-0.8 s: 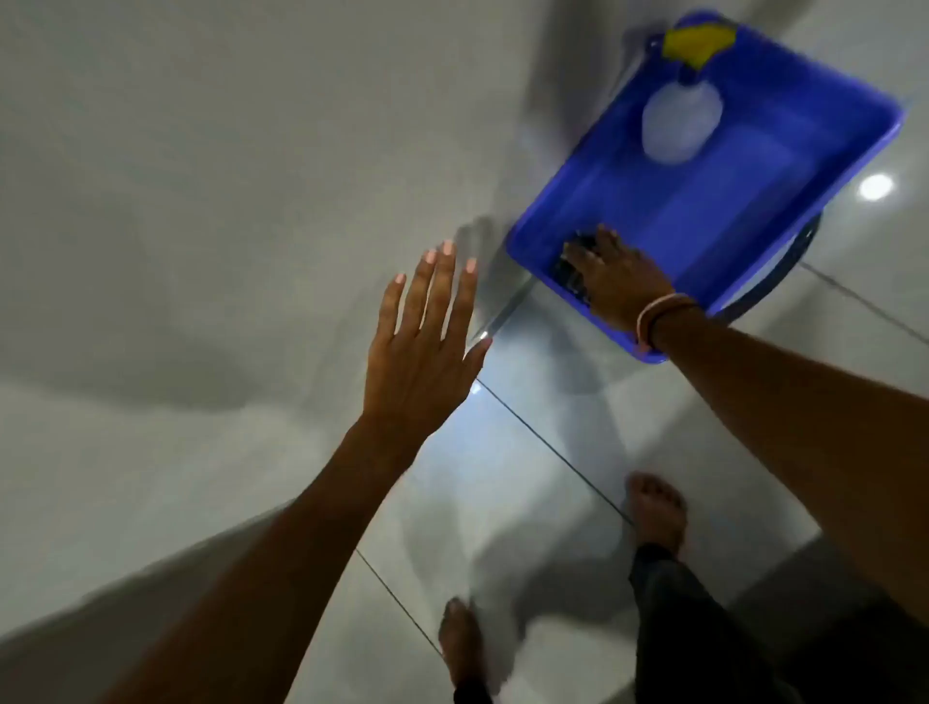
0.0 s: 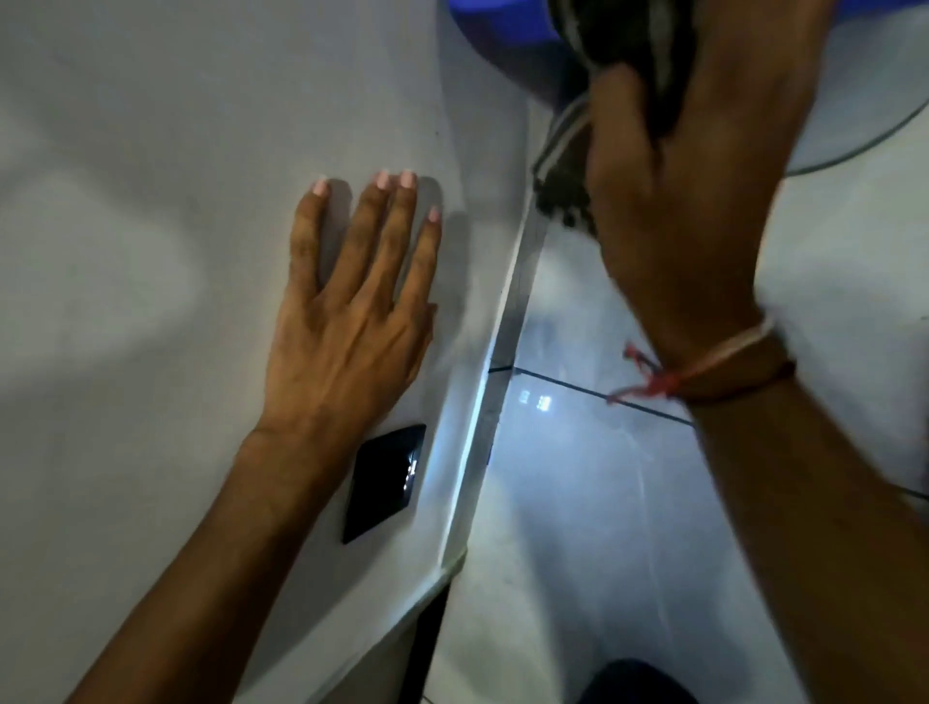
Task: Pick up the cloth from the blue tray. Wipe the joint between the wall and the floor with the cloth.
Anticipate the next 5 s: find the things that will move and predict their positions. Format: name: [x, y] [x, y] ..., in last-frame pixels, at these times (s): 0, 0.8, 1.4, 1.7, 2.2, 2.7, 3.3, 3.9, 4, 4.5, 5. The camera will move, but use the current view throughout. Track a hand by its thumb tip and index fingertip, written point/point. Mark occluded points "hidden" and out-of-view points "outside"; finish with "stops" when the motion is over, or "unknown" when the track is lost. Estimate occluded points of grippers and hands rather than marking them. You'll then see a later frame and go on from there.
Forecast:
checkered cloth: [610, 87] [517, 319] [555, 188] [520, 283] [490, 395] [502, 384] [470, 509] [465, 529] [462, 543] [460, 546] [452, 590]
left hand: [424, 285]/[421, 190] [468, 289]/[489, 208] [487, 236]/[505, 139] [485, 233]/[504, 137] [485, 244]/[507, 151] [422, 379]/[408, 316] [410, 500]/[367, 433] [419, 499]/[377, 437] [421, 503]/[377, 439] [404, 504]/[379, 460] [388, 488]/[375, 456]
right hand: [631, 96]/[665, 31] [516, 310]/[535, 284] [539, 197]/[564, 175] [521, 259]/[535, 242] [497, 377]/[510, 353] [492, 383]/[514, 350] [458, 504]/[484, 465] [449, 535]/[477, 485] [446, 552]/[470, 499] [447, 560]/[473, 507] [426, 619]/[451, 547]

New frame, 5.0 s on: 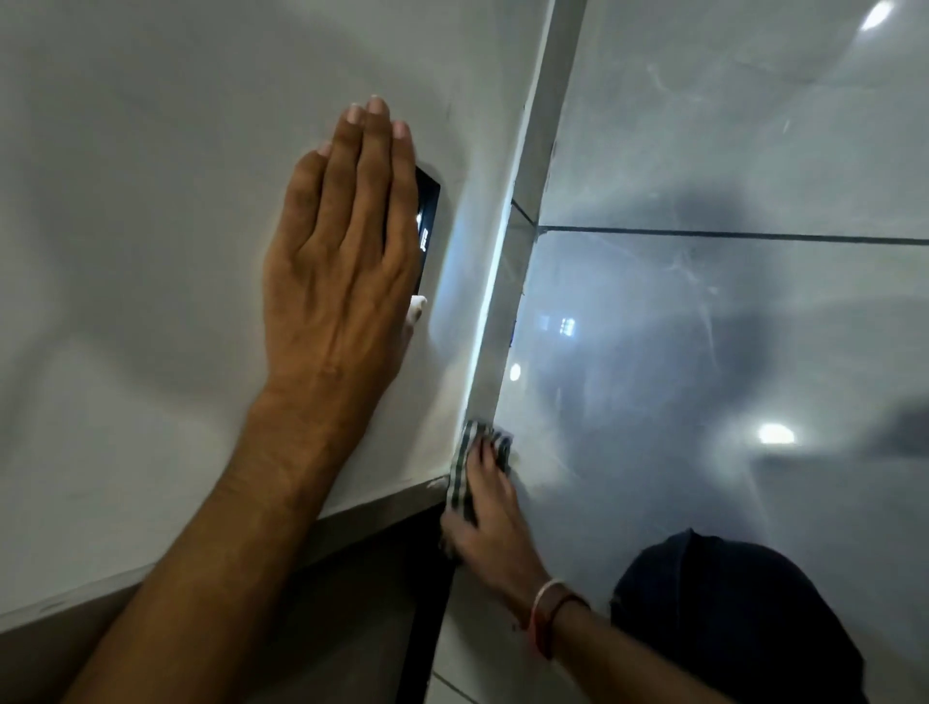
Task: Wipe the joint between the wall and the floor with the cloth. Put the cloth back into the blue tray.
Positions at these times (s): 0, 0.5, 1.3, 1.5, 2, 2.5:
checkered cloth: [473, 472] [478, 458] [510, 318] [502, 345] outside outside
left hand: [393, 253]/[376, 112] [398, 278]/[375, 113] [391, 264]/[370, 120] [434, 249]/[371, 105] outside outside
right hand: [440, 503]/[470, 424] [442, 507]/[482, 415] [466, 319]/[511, 279] [462, 346]/[503, 314] outside outside

